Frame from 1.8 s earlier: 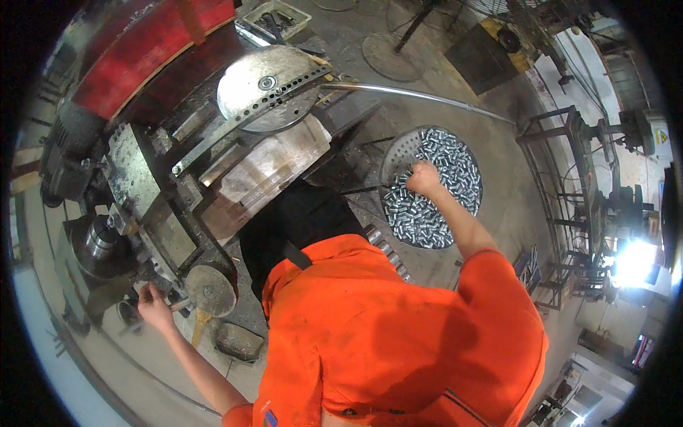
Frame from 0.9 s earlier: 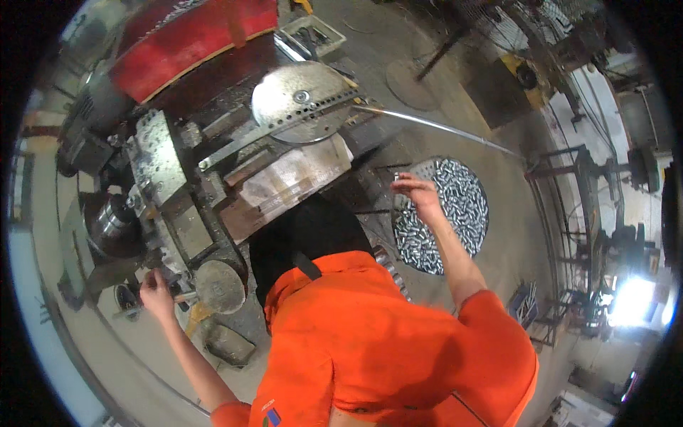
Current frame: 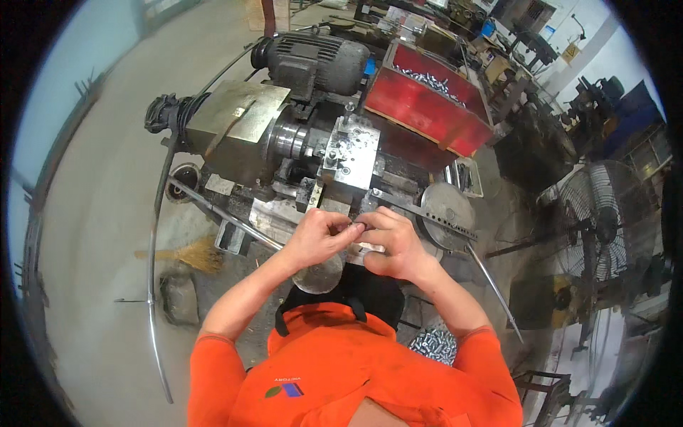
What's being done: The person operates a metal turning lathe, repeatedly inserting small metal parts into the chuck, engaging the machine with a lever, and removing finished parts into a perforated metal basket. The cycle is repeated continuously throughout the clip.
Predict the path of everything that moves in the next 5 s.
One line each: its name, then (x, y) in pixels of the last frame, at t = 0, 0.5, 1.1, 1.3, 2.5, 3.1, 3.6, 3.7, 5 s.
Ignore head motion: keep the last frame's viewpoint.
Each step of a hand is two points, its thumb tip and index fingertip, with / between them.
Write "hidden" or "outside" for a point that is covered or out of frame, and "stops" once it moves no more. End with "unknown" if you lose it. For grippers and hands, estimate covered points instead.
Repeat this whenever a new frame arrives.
long curved steel clamping lever: (156, 213) (156, 213) (145, 237) (130, 204) (139, 203) stops
long steel feed lever with large disc: (496, 290) hidden hidden hidden (489, 289) (438, 313) (471, 299) (484, 287) (501, 283)
steel tool carriage block: (352, 153) (352, 153) (352, 153) (352, 153) (341, 156) (338, 151) (337, 153) (335, 154) (354, 151)
small cylindrical metal part: (359, 225) (312, 150) hidden hidden (314, 147) stops
left hand: (359, 228)/(351, 232) (145, 234)/(144, 221) (138, 279)/(136, 276) (112, 257)/(110, 255) (192, 200)/(190, 204) (198, 192)/(199, 195) (196, 195)/(198, 201) (199, 193)/(201, 200) (210, 246)/(209, 239)
right hand: (371, 256)/(361, 240) (321, 162)/(320, 155) (315, 160)/(313, 154) (321, 156)/(318, 153) (490, 306)/(494, 302) (425, 342)/(423, 334) (472, 322)/(480, 312) (487, 306)/(495, 297) (468, 250)/(477, 228)

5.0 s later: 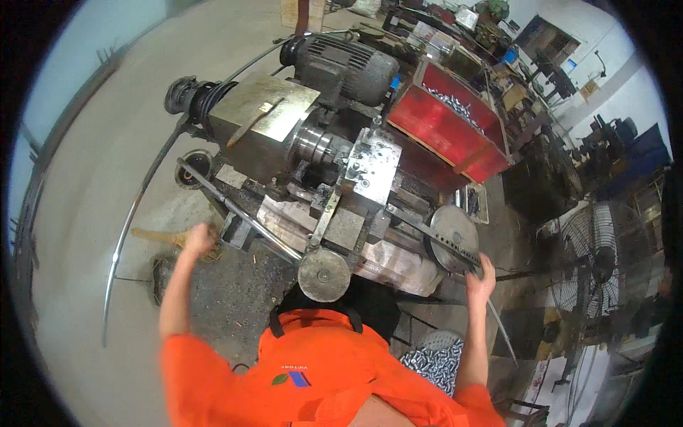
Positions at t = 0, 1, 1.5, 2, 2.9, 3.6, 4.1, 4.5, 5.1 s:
long curved steel clamping lever: (139, 197) (147, 206) (167, 185) (179, 181) stops
small cylindrical metal part: (341, 154) (401, 118) (430, 102) hidden hidden hidden hidden hidden hidden
small cylindrical metal part: hidden hidden hidden hidden hidden hidden (437, 301) (388, 265) (347, 237)
left hand: (214, 235)/(213, 228) (144, 231)/(136, 232) (157, 238)/(148, 240) (196, 225)/(192, 211) (270, 204)/(263, 201) (273, 203)/(266, 201) (339, 238)/(336, 232) (384, 269)/(370, 265) (349, 241)/(341, 244)
right hand: (469, 277)/(481, 257) (334, 165)/(332, 161) (419, 137)/(421, 119) (461, 257)/(462, 240) (410, 349)/(415, 348) (415, 351)/(419, 351) (427, 327)/(428, 308) (385, 295)/(382, 272) (359, 270)/(350, 251)

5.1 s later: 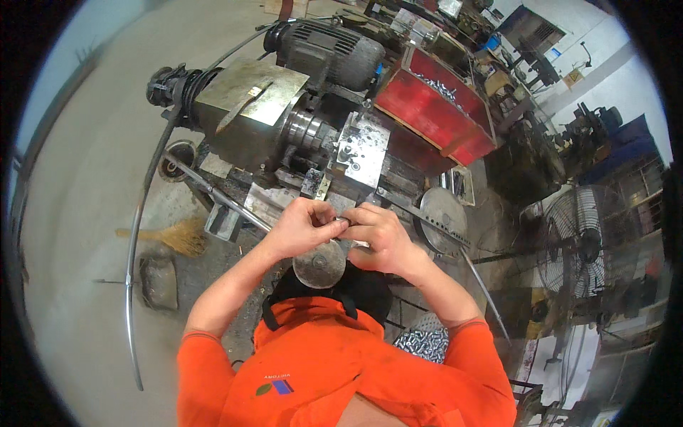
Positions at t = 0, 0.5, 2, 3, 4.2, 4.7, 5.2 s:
long curved steel clamping lever: (140, 208) (146, 190) (128, 174) stops
long steel feed lever with large disc: (487, 292) (487, 292) (487, 292) (434, 320) (481, 295) (476, 301) (473, 303)
small cylindrical metal part: (341, 221) (327, 141) stops
left hand: (343, 225)/(334, 228) (148, 207)/(150, 194) (215, 232)/(208, 220) (188, 172)/(187, 171) (189, 173)/(194, 179) (225, 222)/(213, 226) (219, 232)/(209, 228)
right hand: (355, 254)/(344, 234) (334, 156)/(329, 147) (420, 230)/(417, 210) (427, 348)/(428, 342) (480, 304)/(495, 295) (472, 308)/(483, 302) (467, 308)/(482, 300)

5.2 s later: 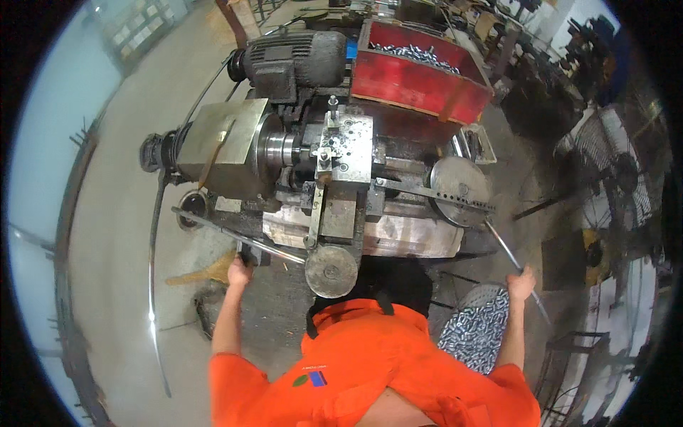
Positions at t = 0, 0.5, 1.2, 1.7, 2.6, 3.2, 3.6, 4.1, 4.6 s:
long curved steel clamping lever: (153, 235) (155, 245) (158, 239) (174, 237) stops
small cylindrical metal part: hidden hidden hidden hidden hidden hidden hidden (447, 261) (366, 232)
left hand: (253, 260)/(243, 258) (163, 253)/(156, 248) (159, 284)/(152, 292) (190, 297)/(181, 301) (265, 221)/(262, 221) (262, 217)/(258, 217) (265, 217)/(261, 219) (329, 227)/(327, 223) (368, 240)/(357, 246)
right hand: (514, 274)/(528, 262) (354, 164)/(342, 143) (305, 164)/(307, 157) (340, 138)/(343, 128) (503, 280)/(504, 270) (479, 314)/(481, 310) (479, 311)/(482, 307) (449, 287)/(447, 270) (380, 268)/(363, 252)

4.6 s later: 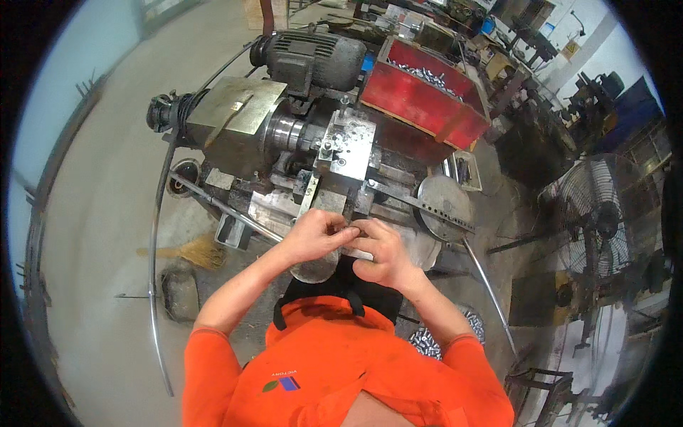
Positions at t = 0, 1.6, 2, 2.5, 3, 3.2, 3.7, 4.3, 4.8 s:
long curved steel clamping lever: (156, 211) (131, 197) stops
long steel feed lever with large disc: (494, 295) (494, 295) (494, 295) (494, 289) (468, 304) (447, 311) (438, 305) (505, 276) (502, 277)
steel tool carriage block: (349, 145) (349, 145) (349, 145) (349, 145) (349, 143) (343, 145) (334, 145) (348, 146) (351, 143)
small cylindrical metal part: (352, 226) hidden (313, 139) stops
left hand: (354, 232)/(342, 238) (107, 242)/(105, 242) (200, 231)/(193, 227) (207, 233)/(205, 224) (201, 183)/(202, 188) (199, 188)/(199, 192) (198, 186)/(200, 188) (202, 185)/(205, 196) (229, 230)/(216, 232)
right hand: (362, 260)/(349, 241) (317, 152)/(315, 149) (332, 166)/(326, 149) (481, 258)/(485, 245) (465, 328)/(473, 318) (439, 337)/(440, 329) (428, 338)/(429, 327) (502, 280)/(514, 267) (501, 283)/(511, 275)

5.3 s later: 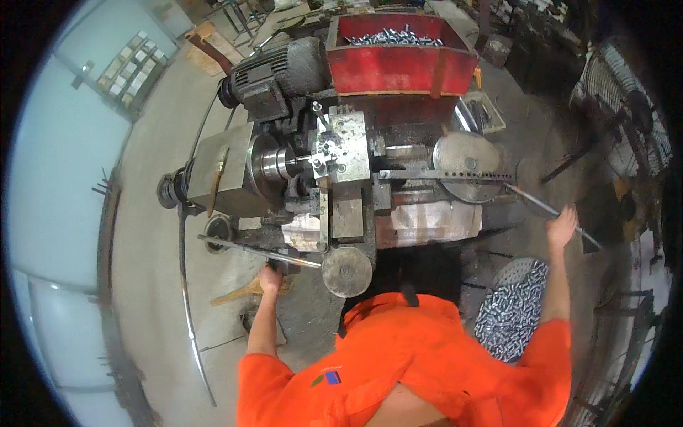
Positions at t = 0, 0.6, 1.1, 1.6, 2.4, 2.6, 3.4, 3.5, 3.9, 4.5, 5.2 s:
long curved steel clamping lever: (182, 269) (192, 270) (186, 279) (208, 268) (198, 260) stops
small cylindrical metal part: hidden hidden hidden hidden hidden hidden hidden hidden hidden (519, 264) (385, 224)
left hand: (281, 267)/(270, 265) (197, 271)/(190, 265) (188, 303)/(184, 309) (224, 311)/(217, 316) (291, 237)/(284, 223) (297, 236)/(295, 232) (289, 232)/(287, 232) (289, 231)/(287, 232) (289, 230)/(286, 231) (293, 230)/(292, 229) (388, 223)/(384, 235)
right hand: (553, 223)/(566, 206) (399, 159)/(380, 139) (311, 172)/(314, 166) (307, 172)/(311, 164) (454, 161)/(443, 137) (518, 208)/(516, 192) (510, 286)/(515, 283) (510, 284)/(514, 282) (508, 283)/(514, 280) (517, 273)/(514, 267) (411, 259)/(390, 240)

